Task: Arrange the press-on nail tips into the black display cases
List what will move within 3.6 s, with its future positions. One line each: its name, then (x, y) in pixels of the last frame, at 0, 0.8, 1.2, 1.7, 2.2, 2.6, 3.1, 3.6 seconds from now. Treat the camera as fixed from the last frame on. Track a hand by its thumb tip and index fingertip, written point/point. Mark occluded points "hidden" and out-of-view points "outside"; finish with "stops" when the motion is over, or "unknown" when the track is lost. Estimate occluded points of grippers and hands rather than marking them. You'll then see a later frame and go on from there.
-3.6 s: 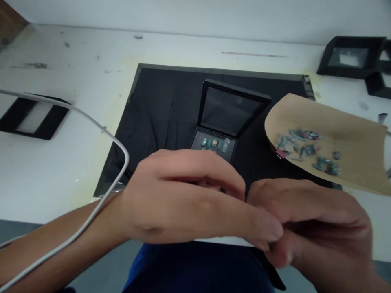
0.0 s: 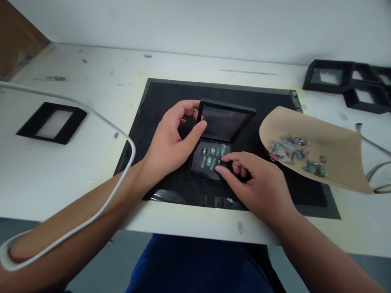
black hinged display case: (218, 140) (215, 144) (213, 144) (204, 145) (201, 145) (203, 145) stops
left hand: (202, 123)/(204, 108) (202, 127)/(201, 119) (203, 124)/(197, 101) (202, 135)/(198, 128) (197, 134)/(195, 132) (202, 134)/(198, 133) (202, 138)/(200, 133) (200, 136)/(196, 133)
right hand: (219, 166)/(222, 163) (228, 175)/(224, 179) (322, 126)/(333, 107) (298, 148)/(298, 142) (326, 142)/(324, 142) (315, 130)/(320, 139) (301, 155)/(307, 144) (309, 144)/(306, 142)

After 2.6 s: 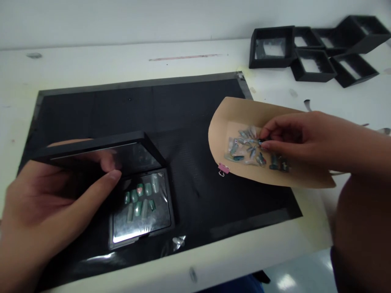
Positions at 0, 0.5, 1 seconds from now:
right hand: (265, 120)/(274, 127) (260, 148)/(264, 134) (265, 134)/(263, 132)

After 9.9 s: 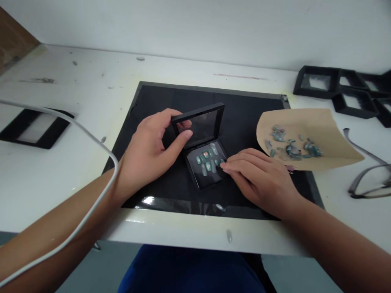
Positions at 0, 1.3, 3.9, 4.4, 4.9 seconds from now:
black hinged display case: (202, 144) (215, 161) hidden hidden hidden
black hinged display case: (37, 128) (37, 128) hidden (251, 58) (215, 72)
left hand: (189, 131)/(188, 126) (212, 206)/(213, 164) unknown
right hand: (230, 166)/(223, 169) (223, 174)/(223, 173) (207, 169)/(206, 155) unknown

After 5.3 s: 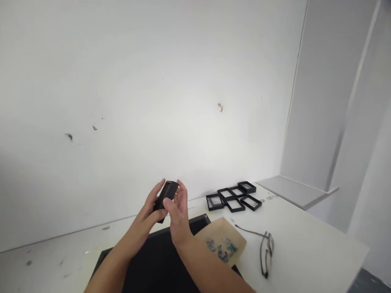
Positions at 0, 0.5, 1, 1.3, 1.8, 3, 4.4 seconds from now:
black hinged display case: (166, 199) (155, 210) (158, 213) (157, 216) (157, 215) (153, 216) (149, 218)
left hand: (164, 204)/(162, 180) (171, 224)/(159, 183) (176, 234)/(159, 185) (178, 235)/(159, 185) (170, 254)/(158, 187) (121, 212)/(134, 185) (156, 205)/(150, 201)
right hand: (163, 198)/(175, 181) (151, 208)/(158, 185) (158, 215)/(154, 191) (152, 214)/(154, 196) (158, 217)/(156, 190) (168, 222)/(163, 197) (151, 250)/(151, 237)

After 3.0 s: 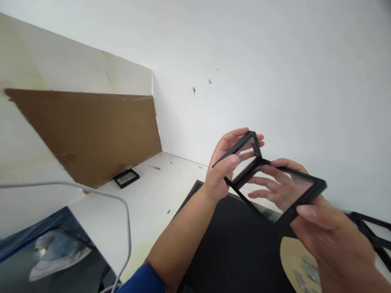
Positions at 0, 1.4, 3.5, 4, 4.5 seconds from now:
black hinged display case: (264, 179) (244, 176) (223, 221) (225, 213) (225, 213)
left hand: (237, 152)/(245, 131) (260, 168)/(247, 160) outside/(240, 241) (239, 263)/(233, 237) (240, 273)/(234, 233)
right hand: (290, 200)/(275, 164) (242, 208)/(239, 195) unknown

